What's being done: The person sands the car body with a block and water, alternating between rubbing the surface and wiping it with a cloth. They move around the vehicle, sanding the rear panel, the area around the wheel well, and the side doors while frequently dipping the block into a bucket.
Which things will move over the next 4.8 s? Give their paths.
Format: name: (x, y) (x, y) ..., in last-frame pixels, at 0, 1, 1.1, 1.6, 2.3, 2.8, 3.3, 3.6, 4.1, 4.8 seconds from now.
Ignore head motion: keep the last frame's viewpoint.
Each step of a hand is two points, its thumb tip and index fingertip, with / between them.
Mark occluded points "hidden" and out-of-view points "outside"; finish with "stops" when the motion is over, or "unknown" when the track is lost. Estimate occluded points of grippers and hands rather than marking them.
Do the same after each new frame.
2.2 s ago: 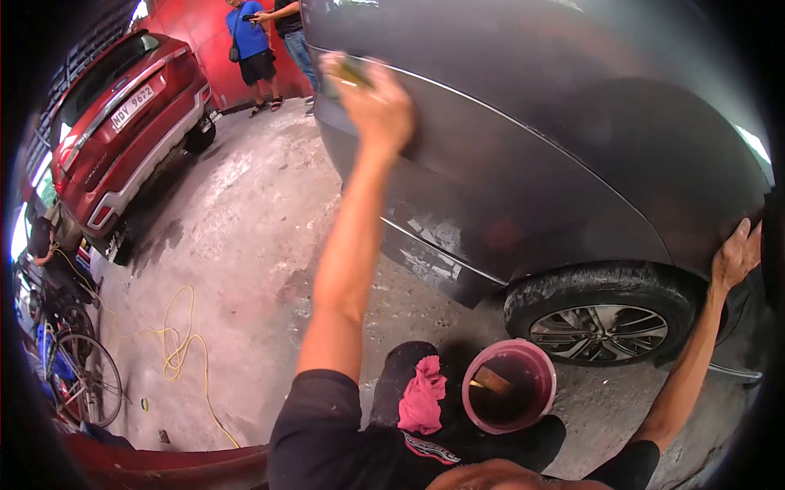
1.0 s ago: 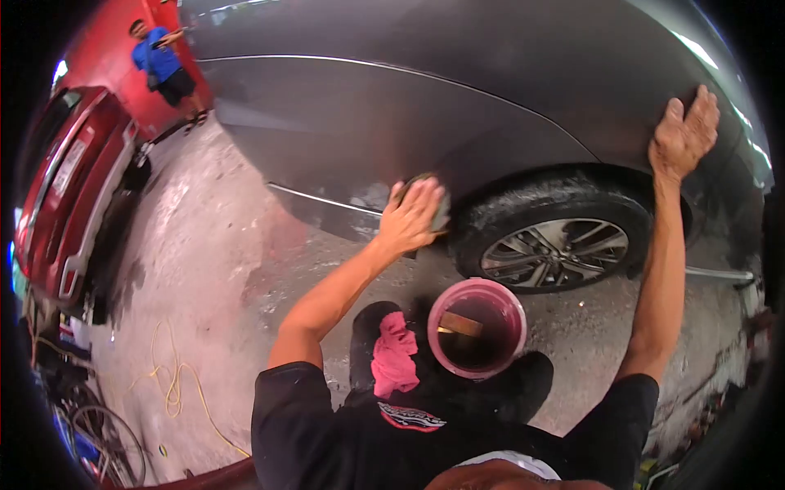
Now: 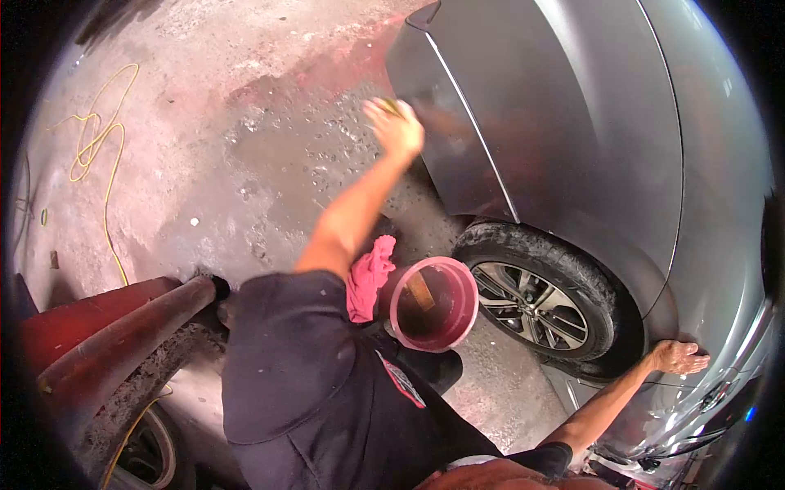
grey-green sandpaper pad with yellow backing: (390, 109) (432, 293) (455, 300) (422, 31) (463, 298) (461, 289) (458, 257) (455, 234) (433, 95) (427, 206)
left hand: (404, 104)/(374, 101) (437, 307)/(440, 301) (457, 301)/(456, 297) (441, 33)/(412, 24) (464, 292)/(461, 271) (458, 281)/(454, 272) (420, 304)/(423, 297) (446, 225)/(452, 228) (443, 99)/(439, 96) (440, 205)/(417, 202)
right hand: (696, 341)/(707, 349) (694, 343)/(704, 349) (693, 347)/(700, 351) (694, 341)/(705, 347) (694, 342)/(702, 344) (684, 344)/(688, 343) (684, 346)/(688, 344) (693, 340)/(700, 343) (697, 342)/(709, 354) (696, 341)/(708, 351)

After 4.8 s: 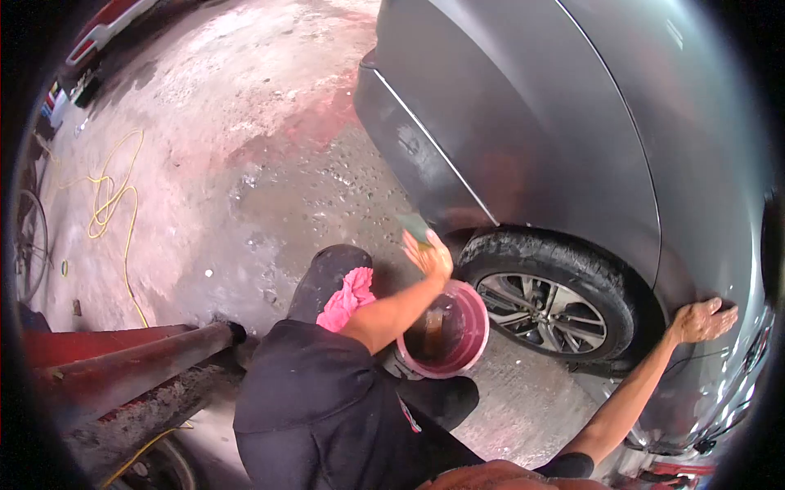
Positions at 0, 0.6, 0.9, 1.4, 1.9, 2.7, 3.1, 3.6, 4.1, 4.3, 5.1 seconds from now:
grey-green sandpaper pad with yellow backing: (417, 232) (445, 252) (441, 266) (444, 331) (443, 311) (442, 276) (443, 320) hidden hidden hidden (450, 307)
left hand: (428, 228)/(408, 230) (453, 259)/(436, 274) (428, 275)/(415, 273) (418, 328)/(421, 328) (432, 288)/(435, 291) (418, 279)/(446, 256) (434, 307)/(460, 299) (422, 334)/(441, 325) (421, 332)/(429, 322) (417, 330)/(432, 319) (442, 315)/(457, 301)
right hand: (719, 294)/(736, 300) (425, 308)/(421, 315) (421, 322)/(420, 328) (422, 152)/(414, 120) (350, 80)/(353, 60) (458, 286)/(459, 262) (466, 337)/(497, 335) (468, 335)/(494, 344) (476, 340)/(496, 343) stops

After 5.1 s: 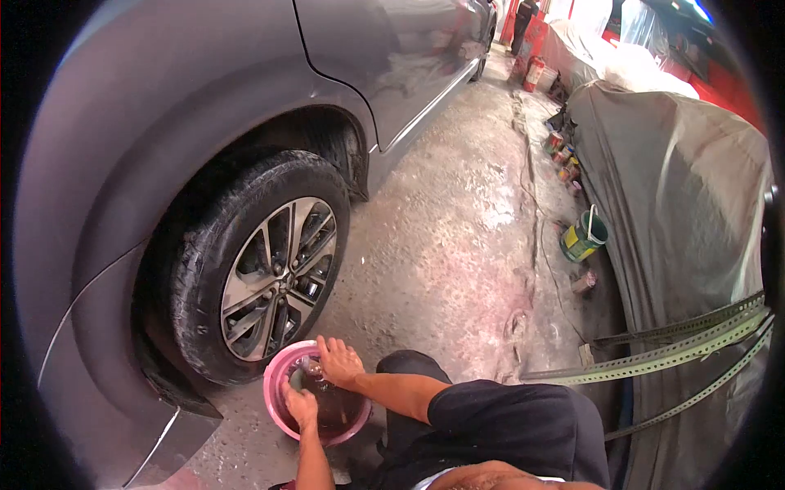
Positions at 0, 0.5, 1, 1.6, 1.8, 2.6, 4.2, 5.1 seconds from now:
grey-green sandpaper pad with yellow backing: (297, 381) (231, 447) outside hidden hidden hidden hidden hidden
left hand: (306, 389)/(289, 373) (305, 371)/(313, 366) outside (173, 430)/(165, 447) (148, 487)/outside (139, 475)/(140, 480) (135, 481)/(139, 466) (125, 487)/outside
right hand: (324, 360)/(322, 334) (321, 356)/(324, 331) (311, 365)/(318, 335) (316, 363)/(320, 336) (316, 362)/(320, 335) (310, 363)/(312, 334) stops

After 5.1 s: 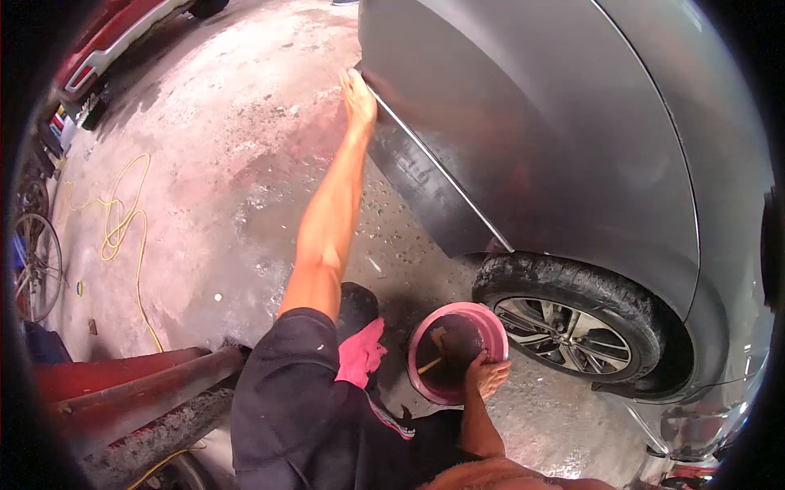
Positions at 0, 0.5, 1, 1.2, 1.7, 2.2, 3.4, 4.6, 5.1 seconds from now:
grey-green sandpaper pad with yellow backing: hidden hidden hidden hidden (485, 360) (467, 377) hidden (441, 380) (441, 380)
pink cloth: (361, 354) (361, 354) (361, 354) (361, 354) (361, 354) (361, 354) (415, 368) (415, 374) (413, 375)
left hand: (366, 85)/(348, 81) (368, 133)/(353, 121) (381, 132)/(361, 127) (465, 227)/(434, 215) (482, 347)/(484, 337) (467, 377)/(475, 355) (443, 360)/(438, 335) (430, 378)/(425, 361) (430, 376)/(424, 360)
right hand: (484, 351)/(510, 361) (480, 348)/(500, 356) (469, 344)/(493, 343) (482, 352)/(500, 355) (490, 355)/(514, 365) (467, 365)/(471, 357) (445, 362)/(451, 356) (487, 416)/(499, 412) (474, 402)/(474, 405)

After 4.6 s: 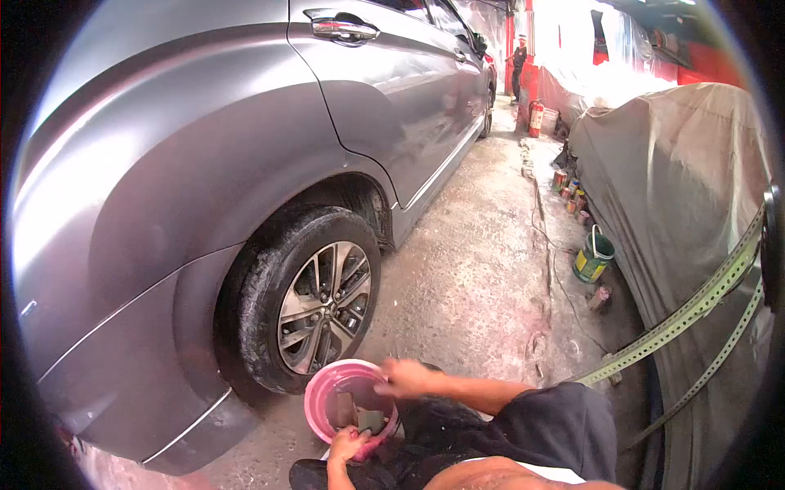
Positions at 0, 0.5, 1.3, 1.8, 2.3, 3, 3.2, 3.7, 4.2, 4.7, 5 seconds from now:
right hand: (379, 387)/(380, 373) (378, 394)/(386, 390) (378, 393)/(386, 388) (378, 392)/(383, 386) (379, 395)/(381, 387) (379, 392)/(383, 386) (380, 392)/(384, 386) (379, 391)/(384, 386) (385, 343)/(388, 333) (521, 189)/(578, 164) (550, 154)/(579, 142)

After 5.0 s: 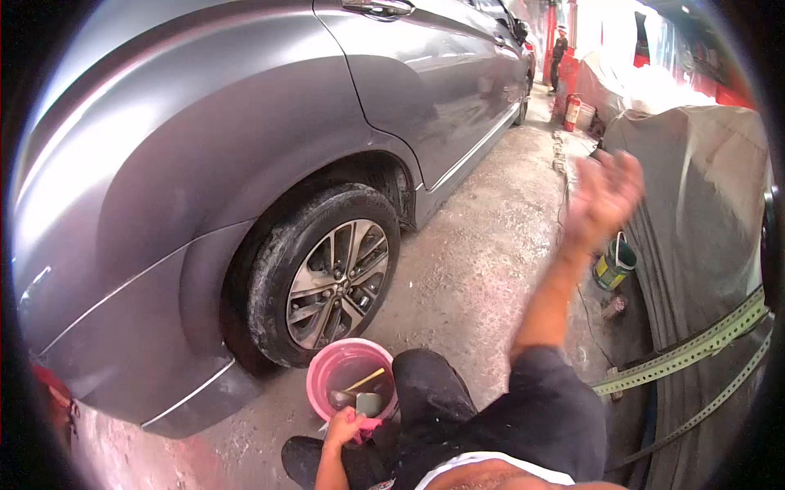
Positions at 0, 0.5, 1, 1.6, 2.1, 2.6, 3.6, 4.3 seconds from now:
right hand: (587, 159)/(620, 151) (398, 281)/(425, 248) (391, 363)/(394, 354) stops

